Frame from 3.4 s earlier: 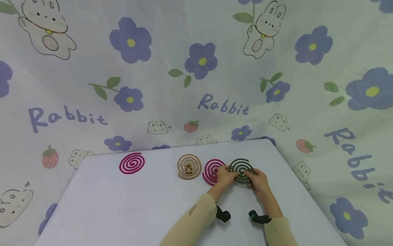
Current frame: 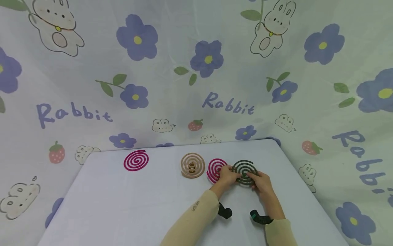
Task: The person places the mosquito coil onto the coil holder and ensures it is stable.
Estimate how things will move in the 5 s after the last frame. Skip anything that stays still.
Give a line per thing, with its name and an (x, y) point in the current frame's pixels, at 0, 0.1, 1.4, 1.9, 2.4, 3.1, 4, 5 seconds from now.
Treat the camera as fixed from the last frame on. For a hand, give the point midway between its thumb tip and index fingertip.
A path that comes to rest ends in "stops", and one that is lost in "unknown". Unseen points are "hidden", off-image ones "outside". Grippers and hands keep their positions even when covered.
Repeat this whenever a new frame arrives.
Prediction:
left hand: (237, 174) (237, 174) (229, 181) (220, 188) (204, 192) (181, 196) (146, 187) (126, 177)
right hand: (247, 175) (247, 175) (248, 174) (249, 178) (251, 188) (247, 201) (211, 202) (178, 200)

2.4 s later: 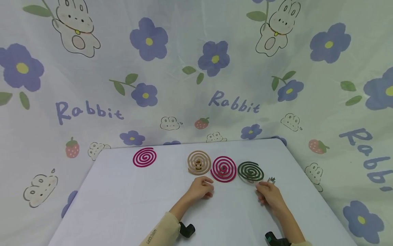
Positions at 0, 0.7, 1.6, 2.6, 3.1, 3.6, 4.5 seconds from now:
magenta mosquito coil: (144, 157) (144, 157) (144, 157) (144, 157) (144, 157) (144, 159) (148, 169)
left hand: (210, 187) (188, 191) (155, 182) (135, 173) (135, 171) (137, 170) (144, 183)
right hand: (256, 185) (253, 198) (217, 197) (185, 194) (170, 189) (164, 183) (167, 181)

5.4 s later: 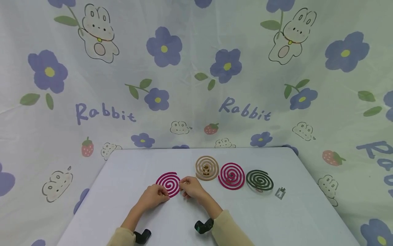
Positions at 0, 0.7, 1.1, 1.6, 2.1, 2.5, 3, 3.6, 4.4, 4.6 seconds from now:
magenta mosquito coil: (168, 184) (169, 185) (168, 185) (168, 185) (168, 185) (167, 185) (167, 184) (173, 180) (180, 180) (182, 179)
left hand: (163, 200) (155, 191) (150, 187) (150, 189) (151, 189) (151, 189) (152, 186) (158, 180) (165, 180) (167, 180)
right hand: (175, 186) (175, 188) (175, 188) (175, 188) (174, 189) (173, 189) (172, 188) (177, 182) (185, 181) (188, 179)

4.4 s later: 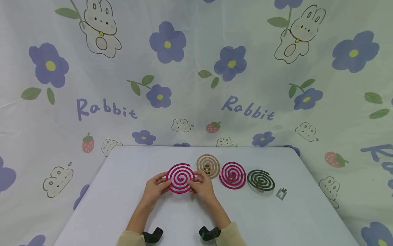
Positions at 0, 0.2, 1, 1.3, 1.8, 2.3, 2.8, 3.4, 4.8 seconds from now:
magenta mosquito coil: (181, 178) (183, 178) (194, 178) (200, 178) (208, 179) (216, 180) (226, 182) (235, 176) (272, 141)
left hand: (165, 179) (168, 179) (180, 178) (186, 178) (195, 178) (204, 178) (213, 178) (224, 173) (260, 135)
right hand: (186, 179) (189, 178) (197, 180) (201, 180) (210, 182) (219, 181) (227, 184) (237, 179) (276, 144)

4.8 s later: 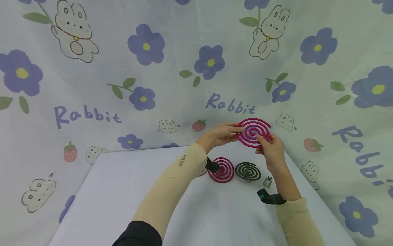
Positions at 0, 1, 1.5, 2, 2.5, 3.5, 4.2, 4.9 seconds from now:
magenta mosquito coil: (254, 133) (272, 147) (273, 157) (273, 167) (272, 169) (272, 172) stops
left hand: (243, 128) (261, 142) (264, 153) (264, 162) (263, 167) (261, 168) (260, 170) (260, 171)
right hand: (257, 135) (276, 149) (277, 161) (277, 169) (277, 172) (275, 175) (274, 177) (275, 178)

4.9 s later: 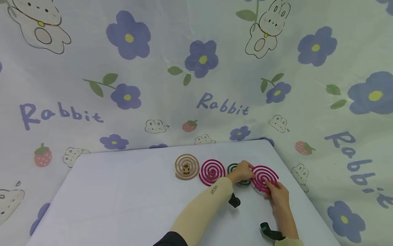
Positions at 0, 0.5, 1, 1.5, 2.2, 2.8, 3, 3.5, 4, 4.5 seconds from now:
left hand: (253, 175) (253, 175) (253, 175) (253, 173) (252, 174) (252, 175) (252, 175) (250, 172) (240, 173) (217, 180)

